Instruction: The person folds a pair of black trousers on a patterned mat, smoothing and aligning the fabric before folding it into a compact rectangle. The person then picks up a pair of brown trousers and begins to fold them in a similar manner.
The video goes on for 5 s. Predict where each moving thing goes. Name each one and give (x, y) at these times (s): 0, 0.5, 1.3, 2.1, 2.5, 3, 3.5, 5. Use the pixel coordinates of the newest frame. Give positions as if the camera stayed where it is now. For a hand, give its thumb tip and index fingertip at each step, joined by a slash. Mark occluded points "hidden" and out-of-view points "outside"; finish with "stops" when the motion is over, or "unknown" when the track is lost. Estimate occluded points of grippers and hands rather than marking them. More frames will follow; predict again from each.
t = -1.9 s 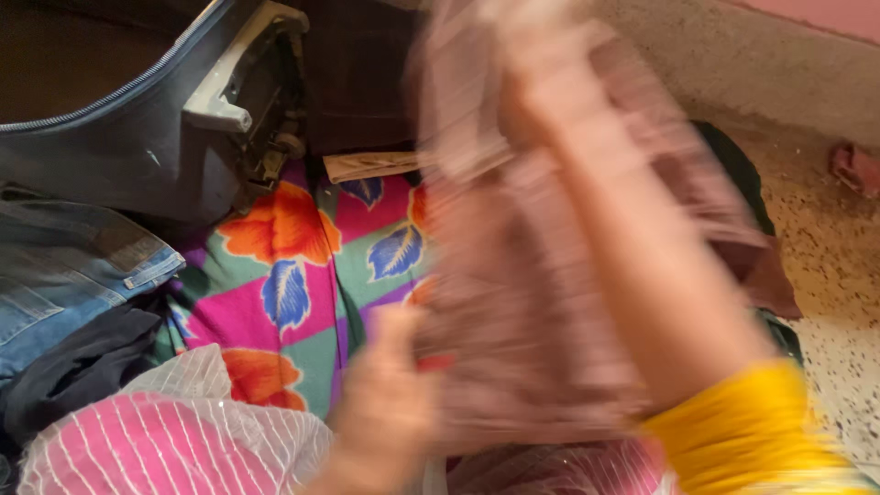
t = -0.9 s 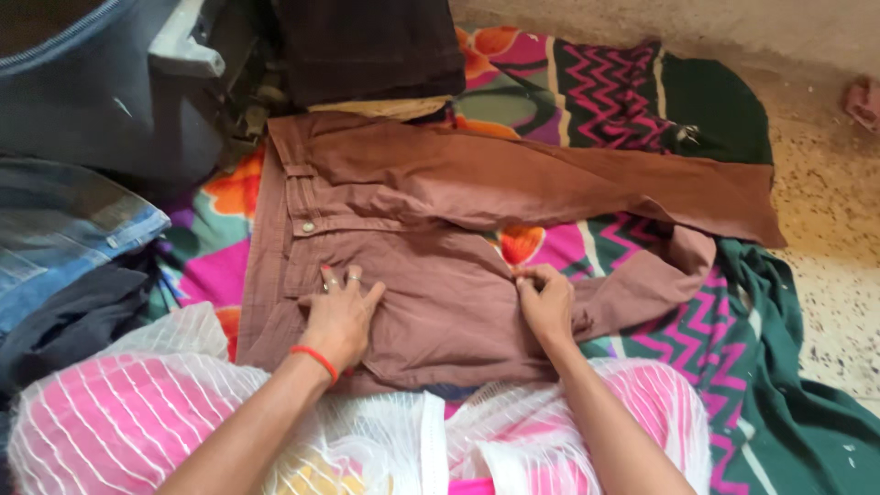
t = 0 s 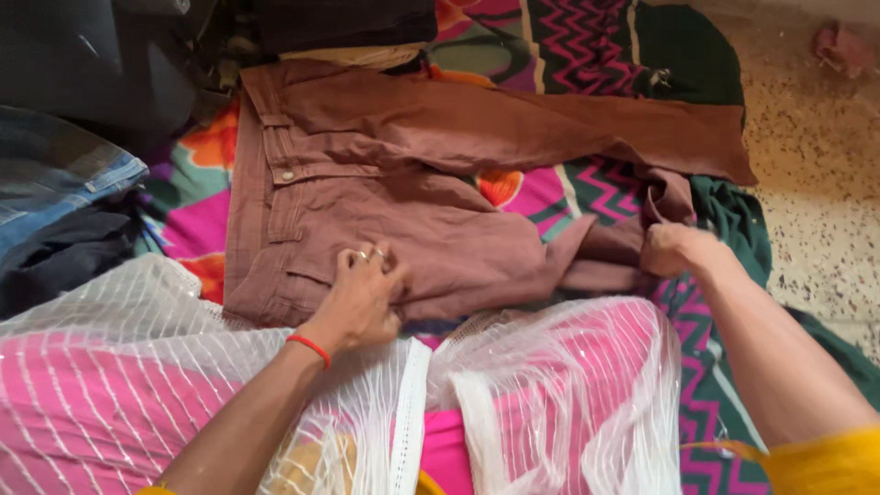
left hand: (390, 322)/(400, 284) (424, 310)/(419, 298) (421, 289)/(418, 282) (409, 321)/(424, 252) (412, 248)/(439, 196) (405, 297)/(426, 199) (406, 287)/(407, 225) (269, 303)/(258, 278)
right hand: (647, 257)/(647, 243) (636, 229)/(628, 210) (517, 229)/(529, 211) (499, 266)/(496, 256) (476, 253)/(489, 233) (531, 235)/(558, 235) (468, 258)/(470, 238) (304, 331)/(299, 307)

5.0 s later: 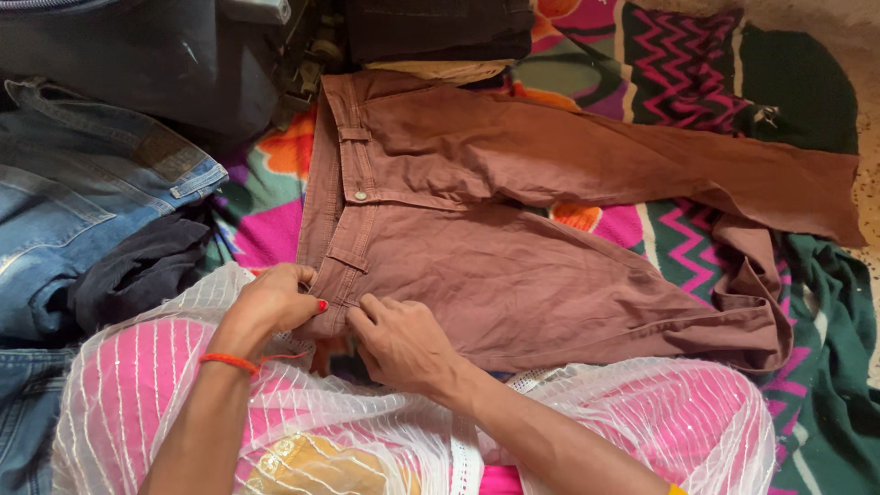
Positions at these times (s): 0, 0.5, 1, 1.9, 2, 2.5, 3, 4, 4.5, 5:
left hand: (320, 306)/(310, 278) (318, 286)/(309, 262) (400, 319)/(382, 236) (399, 264)/(382, 217) (405, 270)/(387, 216) (405, 244)/(390, 215) (408, 248)/(391, 197) (436, 193)/(431, 161) (443, 235)/(452, 150) (430, 241)/(444, 133)
right hand: (359, 346)/(356, 322) (382, 281)/(379, 266) (489, 252)/(511, 217) (481, 261)/(505, 228) (432, 276)/(442, 234) (506, 233)/(508, 220) (496, 211)/(487, 190) (501, 203)/(493, 203) (548, 111)/(548, 100) (491, 150)/(488, 129)

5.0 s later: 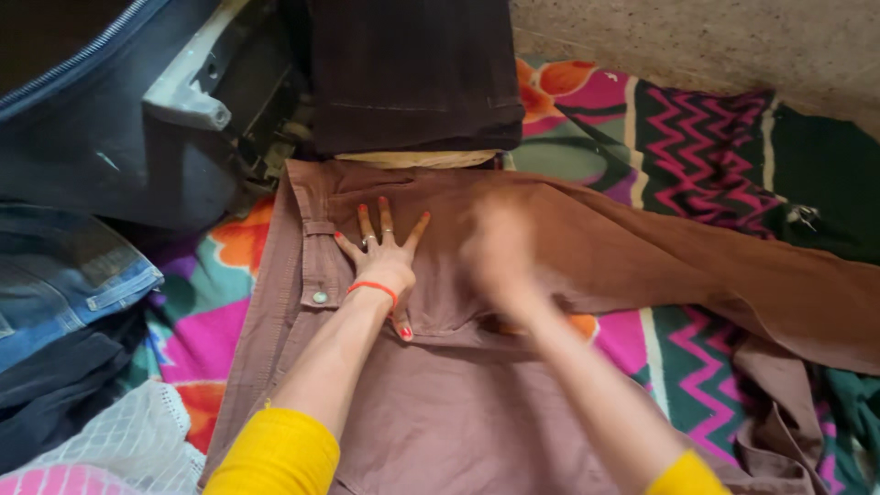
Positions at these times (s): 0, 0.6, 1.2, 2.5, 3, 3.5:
left hand: (403, 334)/(423, 209) (411, 331)/(423, 208) (477, 280)/(457, 227) (390, 253)/(380, 209) (441, 294)/(423, 250) (409, 306)/(393, 263)
right hand: (473, 232)/(469, 210) (466, 249)/(473, 237) (504, 223)/(533, 191) (449, 264)/(461, 233) (465, 274)/(487, 240) (490, 334)/(512, 292)

